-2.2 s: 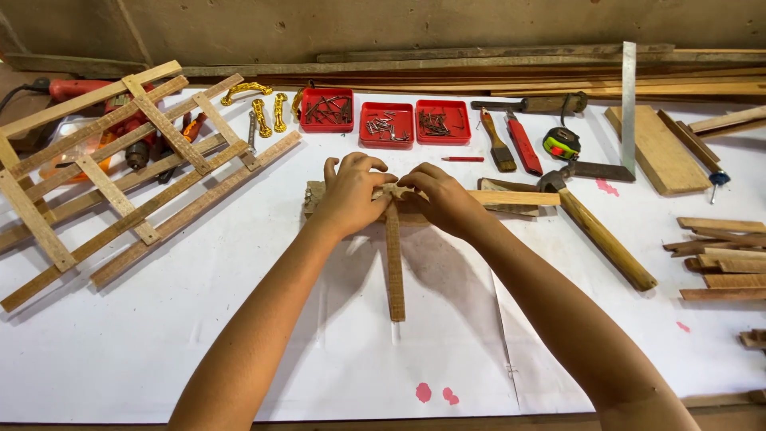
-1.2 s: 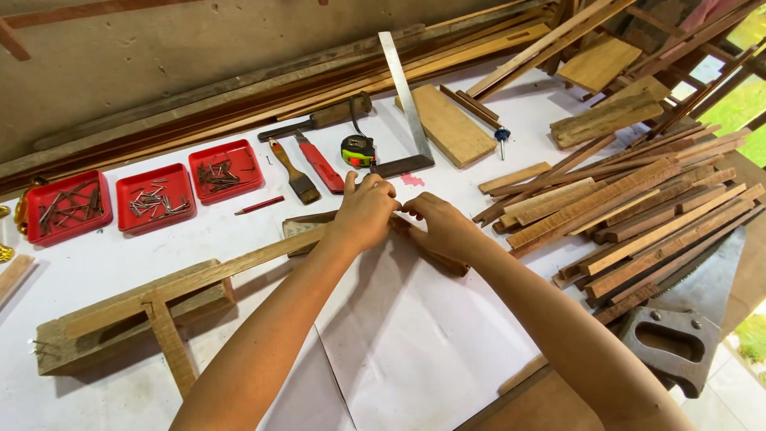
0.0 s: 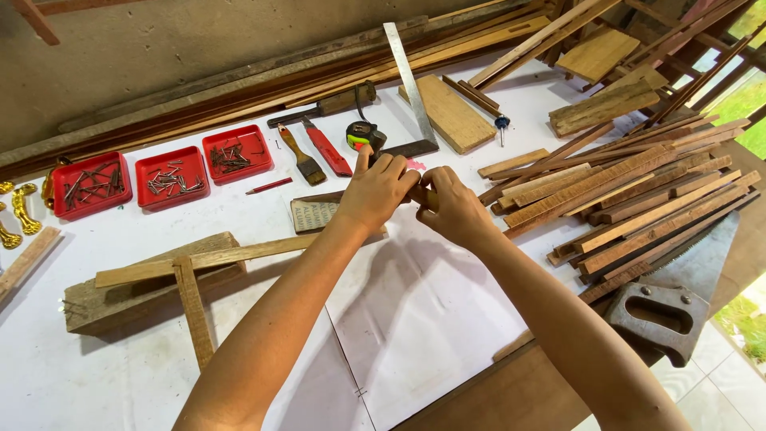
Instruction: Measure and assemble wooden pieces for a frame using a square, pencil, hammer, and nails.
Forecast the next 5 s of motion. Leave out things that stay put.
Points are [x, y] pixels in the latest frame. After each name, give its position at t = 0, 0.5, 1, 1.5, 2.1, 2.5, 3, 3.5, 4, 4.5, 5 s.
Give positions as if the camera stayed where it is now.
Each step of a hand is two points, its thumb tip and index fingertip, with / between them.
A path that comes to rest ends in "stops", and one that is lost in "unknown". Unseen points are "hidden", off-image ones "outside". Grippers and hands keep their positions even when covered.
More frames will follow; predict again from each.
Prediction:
claw hammer with wooden handle: [433, 201] [407, 226] [338, 289] [298, 314] [290, 308] stops
T-shaped assembly of wooden strips: [206, 261] [206, 261] [206, 261] [206, 261] [184, 253] [186, 253] [185, 256] [182, 257] stops
left hand: [405, 188]/[408, 181] [383, 237]/[368, 228] [306, 317]/[294, 317] [256, 315]/[246, 314] [155, 266]/[150, 245] [154, 266]/[154, 260] [155, 279]/[156, 261] [156, 280]/[152, 264] [153, 281]/[147, 264] [154, 275]/[148, 259] [152, 273]/[148, 260]
right hand: [420, 212]/[428, 182] [384, 237]/[389, 214] [314, 319]/[308, 294] [264, 330]/[261, 300] [175, 270]/[156, 246] [175, 265]/[160, 251] [170, 279]/[155, 260] [142, 253]/[138, 246] [151, 267]/[145, 259] [155, 269]/[148, 260] [161, 262]/[151, 254]

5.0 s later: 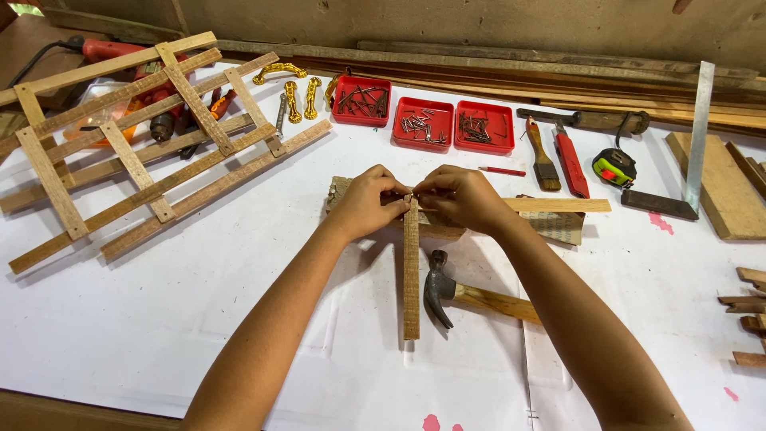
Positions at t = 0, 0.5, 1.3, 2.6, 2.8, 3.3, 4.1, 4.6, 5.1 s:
claw hammer with wooden handle: [486, 299] [486, 299] [486, 299] [486, 299] [486, 299] [486, 299] [510, 300] [502, 215] [481, 193]
left hand: [408, 206]/[407, 194] [410, 211]/[405, 199] [410, 209]/[405, 199] [412, 207]/[413, 194] [413, 208]/[414, 196] [440, 236]/[442, 226] [464, 308]/[456, 297] [406, 185]/[413, 179] [408, 200]/[402, 191]
right hand: [422, 202]/[416, 191] [428, 213]/[413, 194] [425, 217]/[414, 198] [424, 216]/[417, 193] [424, 218]/[416, 194] [448, 233]/[447, 212] [473, 315]/[487, 292] [474, 231]/[486, 219] [452, 196]/[458, 184]

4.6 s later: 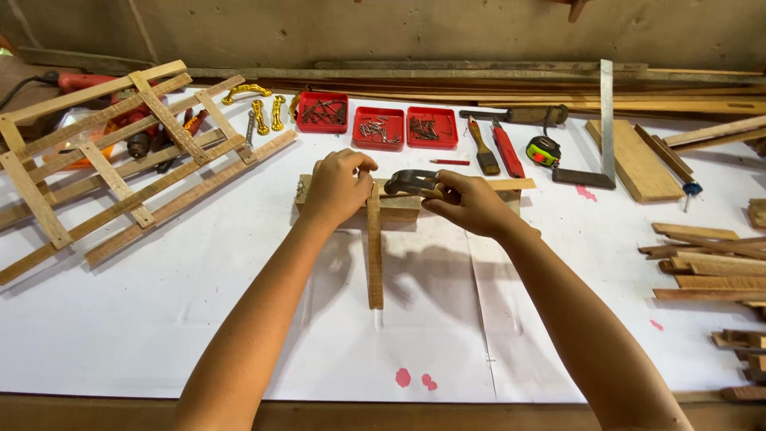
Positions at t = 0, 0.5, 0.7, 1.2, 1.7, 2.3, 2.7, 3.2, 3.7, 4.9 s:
claw hammer with wooden handle: [452, 196] [433, 179] [433, 181] [431, 184] [430, 173] [430, 181] [431, 184] [431, 175] [428, 177] [429, 189]
left hand: [367, 174]/[373, 169] [371, 189]/[366, 183] [371, 188]/[364, 185] [369, 189]/[363, 186] stops
right hand: [427, 206]/[437, 197] [406, 179]/[411, 171] [403, 182]/[409, 174] [403, 185]/[406, 176] [401, 170]/[404, 157] [396, 177]/[400, 163] [398, 180]/[401, 169] [402, 173]/[404, 158] [398, 173]/[404, 163] [401, 187]/[405, 174]

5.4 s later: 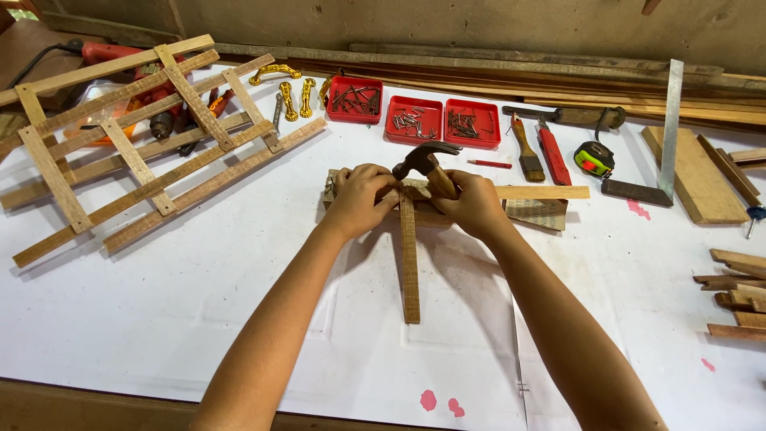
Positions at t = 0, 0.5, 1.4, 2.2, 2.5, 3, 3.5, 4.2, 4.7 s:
claw hammer with wooden handle: [450, 193] [448, 185] [447, 182] [467, 175] [457, 192] [465, 171] [458, 185] [461, 180] [456, 196]
left hand: [397, 199]/[394, 184] [395, 188]/[396, 179] [403, 183]/[404, 181] stops
right hand: [432, 198]/[435, 180] [428, 189]/[431, 173] [429, 187]/[437, 175] [450, 165]/[452, 158] [439, 186]/[441, 174] [450, 167]/[453, 152] [440, 179]/[445, 165] [445, 175]/[449, 162] [439, 191]/[442, 179]

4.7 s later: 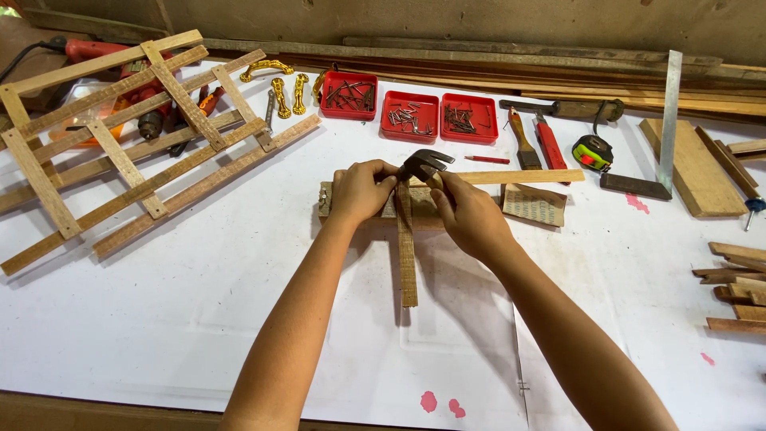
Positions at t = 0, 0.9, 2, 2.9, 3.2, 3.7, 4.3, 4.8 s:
claw hammer with wooden handle: [452, 196] [456, 179] [448, 197] [450, 199] [476, 206] [581, 264] [569, 266] [569, 261]
left hand: [396, 179]/[398, 177] [393, 179]/[394, 170] [393, 181]/[389, 168] [391, 181]/[392, 170] [410, 181]/[429, 147] [514, 251]/[536, 238] [508, 261]/[509, 255] [466, 203]/[476, 188]
right hand: [434, 192]/[438, 179] [439, 174]/[445, 168] [428, 193]/[435, 176] [426, 193]/[433, 179] [443, 195]/[450, 178] [538, 255]/[550, 234] [535, 262]/[540, 241] [502, 207]/[501, 191]

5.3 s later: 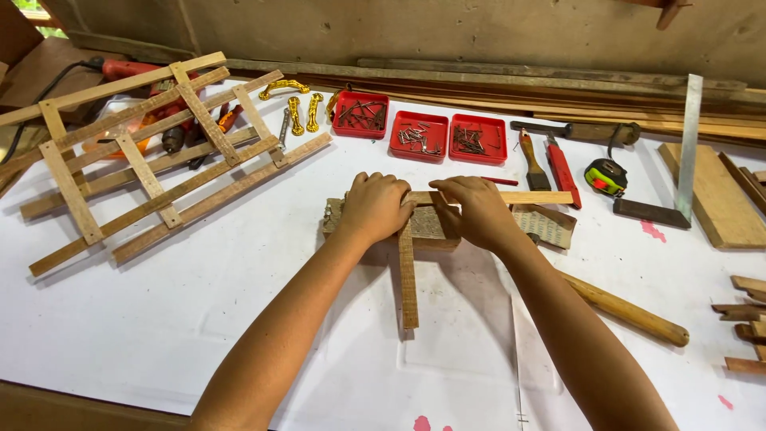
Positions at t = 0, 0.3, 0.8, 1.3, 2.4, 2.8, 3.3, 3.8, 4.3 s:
T-shaped assembly of wooden strips: [419, 199] [409, 189] [347, 192] [307, 199] [291, 202] [270, 199] [255, 201] [252, 207] [248, 213]
left hand: [411, 205]/[403, 198] [406, 194]/[402, 186] [335, 184]/[344, 181] [298, 194]/[311, 191] [353, 218]/[364, 206] [362, 222]/[372, 210] [381, 221]/[382, 205] [379, 224]/[386, 202] [419, 256]/[428, 228]
right hand: [434, 199]/[432, 186] [431, 197]/[425, 180] [372, 196]/[368, 177] [348, 209]/[341, 190] [388, 227]/[382, 203] [387, 225]/[383, 203] [406, 225]/[401, 208] [412, 231]/[406, 206] [462, 263]/[457, 225]

